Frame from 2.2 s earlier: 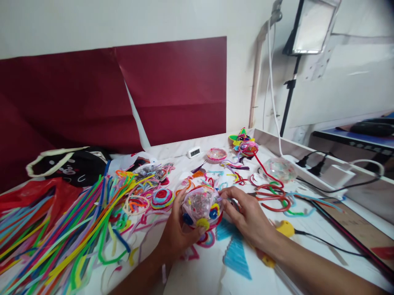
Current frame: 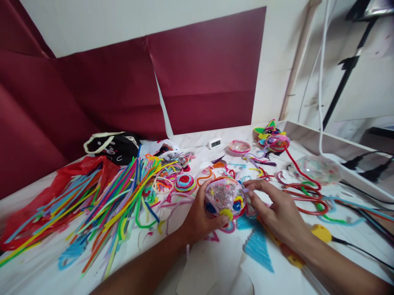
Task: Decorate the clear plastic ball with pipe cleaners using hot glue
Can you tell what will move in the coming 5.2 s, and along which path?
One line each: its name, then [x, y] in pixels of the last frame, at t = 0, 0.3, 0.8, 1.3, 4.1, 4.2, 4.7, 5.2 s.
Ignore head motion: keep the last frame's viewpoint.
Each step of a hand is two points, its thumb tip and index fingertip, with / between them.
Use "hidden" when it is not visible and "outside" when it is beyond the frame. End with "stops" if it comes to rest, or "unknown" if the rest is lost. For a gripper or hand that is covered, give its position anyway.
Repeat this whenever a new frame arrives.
right hand: [250, 193]/[246, 190] [250, 194]/[246, 190] [251, 192]/[247, 190] [250, 195]/[247, 194] [272, 195]/[268, 198] [260, 180]/[265, 184] [250, 189]/[243, 179] [234, 222]/[231, 186]

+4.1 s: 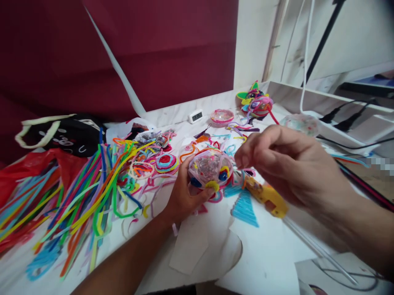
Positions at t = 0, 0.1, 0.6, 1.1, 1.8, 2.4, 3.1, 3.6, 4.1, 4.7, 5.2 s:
left hand: [214, 190]/[195, 156] [214, 191]/[195, 157] [214, 192]/[195, 156] [215, 197]/[196, 157] [212, 193]/[191, 155] [214, 197]/[195, 156] [213, 196]/[193, 156] [209, 191]/[193, 155] [189, 174]/[182, 151] [178, 167]/[176, 152] [177, 164]/[175, 153]
right hand: [259, 159]/[253, 164] [243, 144]/[249, 148] [233, 157]/[225, 148] [219, 194]/[212, 158] [219, 190]/[212, 152] [222, 197]/[215, 152] [227, 197]/[223, 144] [241, 158]/[236, 133] [253, 135]/[244, 132] [222, 131]/[224, 132] [237, 134]/[237, 132]

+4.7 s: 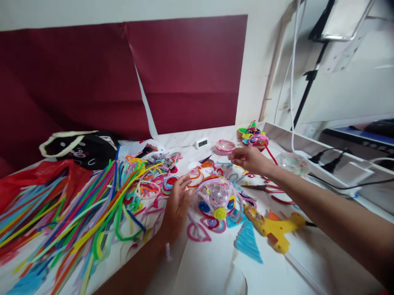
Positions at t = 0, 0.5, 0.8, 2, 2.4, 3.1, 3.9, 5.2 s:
short red pipe cleaner piece: hidden hidden [247, 174] [208, 196] [200, 202] [200, 197] [228, 174] [205, 187]
left hand: [190, 190]/[187, 176] [188, 187]/[187, 177] [192, 188]/[189, 179] [214, 213]/[205, 183] [217, 213]/[206, 187] [204, 208]/[206, 190] [223, 213]/[205, 183] [217, 214]/[208, 182]
right hand: [229, 161]/[230, 162] [240, 164]/[240, 161] [248, 176]/[249, 173] [212, 188]/[209, 198] [202, 195]/[198, 200] [201, 189]/[200, 197] [231, 176]/[231, 176] [211, 181]/[210, 186]

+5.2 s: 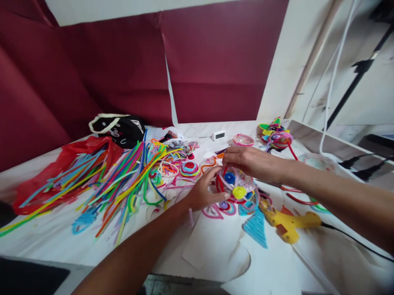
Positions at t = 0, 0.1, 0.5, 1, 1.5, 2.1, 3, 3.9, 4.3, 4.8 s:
short red pipe cleaner piece: [221, 171] [221, 171] [221, 172] [221, 173] [221, 173] [231, 168] [226, 166] [228, 166] [229, 163] [226, 165]
left hand: [229, 196]/[223, 168] [229, 194]/[224, 169] [222, 178]/[226, 170] [225, 179]/[226, 169] [224, 180]/[223, 172] [224, 180]/[226, 174] [216, 172]/[223, 170] [225, 170]/[228, 169] [229, 169]/[229, 166] [225, 169]/[226, 169]
right hand: [228, 166]/[226, 171] [226, 167]/[225, 172] [223, 170]/[218, 175] unknown

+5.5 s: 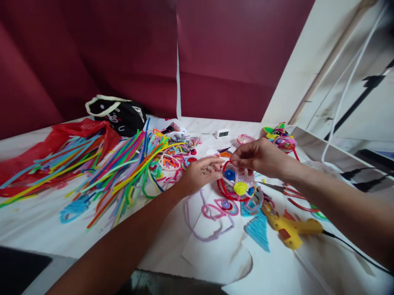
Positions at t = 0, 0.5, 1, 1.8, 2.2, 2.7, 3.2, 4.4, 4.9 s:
short red pipe cleaner piece: [227, 164] [225, 168] [227, 170] [229, 171] [230, 171] [232, 172] [239, 177] [242, 176] [237, 169]
left hand: [223, 175]/[225, 162] [223, 179]/[227, 165] [226, 183]/[228, 169] [227, 181]/[230, 172] [227, 181]/[231, 171] [229, 181]/[233, 174] [236, 184]/[238, 178] [233, 179]/[241, 176] [231, 170]/[236, 171]
right hand: [236, 164]/[233, 167] [232, 167]/[229, 170] [233, 168]/[231, 171] [238, 172]/[231, 176] [239, 173]/[233, 176] [243, 174]/[235, 176] [250, 182]/[242, 182] [251, 183]/[251, 184] [244, 175]/[245, 175]

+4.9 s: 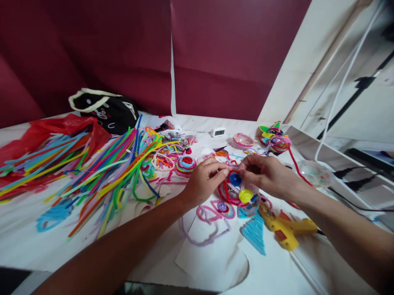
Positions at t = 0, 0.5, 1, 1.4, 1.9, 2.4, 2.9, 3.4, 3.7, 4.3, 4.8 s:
short red pipe cleaner piece: [234, 170] [229, 159] [239, 154] [253, 161] [298, 151] [273, 143] [259, 139] [236, 144] [233, 141] [234, 142] [235, 144]
left hand: [227, 171]/[232, 172] [224, 159]/[227, 161] [234, 156]/[235, 157] [249, 163]/[248, 163] [291, 154]/[293, 154] [341, 136]/[321, 141] [255, 138]/[253, 140] [234, 144]/[233, 146] [231, 141]/[231, 144] [232, 141]/[231, 144] [235, 144]/[233, 146]
right hand: [241, 176]/[241, 177] [235, 163]/[234, 163] [248, 163]/[243, 163] [265, 167]/[262, 172] [311, 160]/[309, 166] [345, 140]/[353, 152] [264, 157]/[265, 157] [256, 161]/[257, 160] [261, 155]/[261, 156] [250, 161]/[249, 159] [251, 160]/[251, 158]

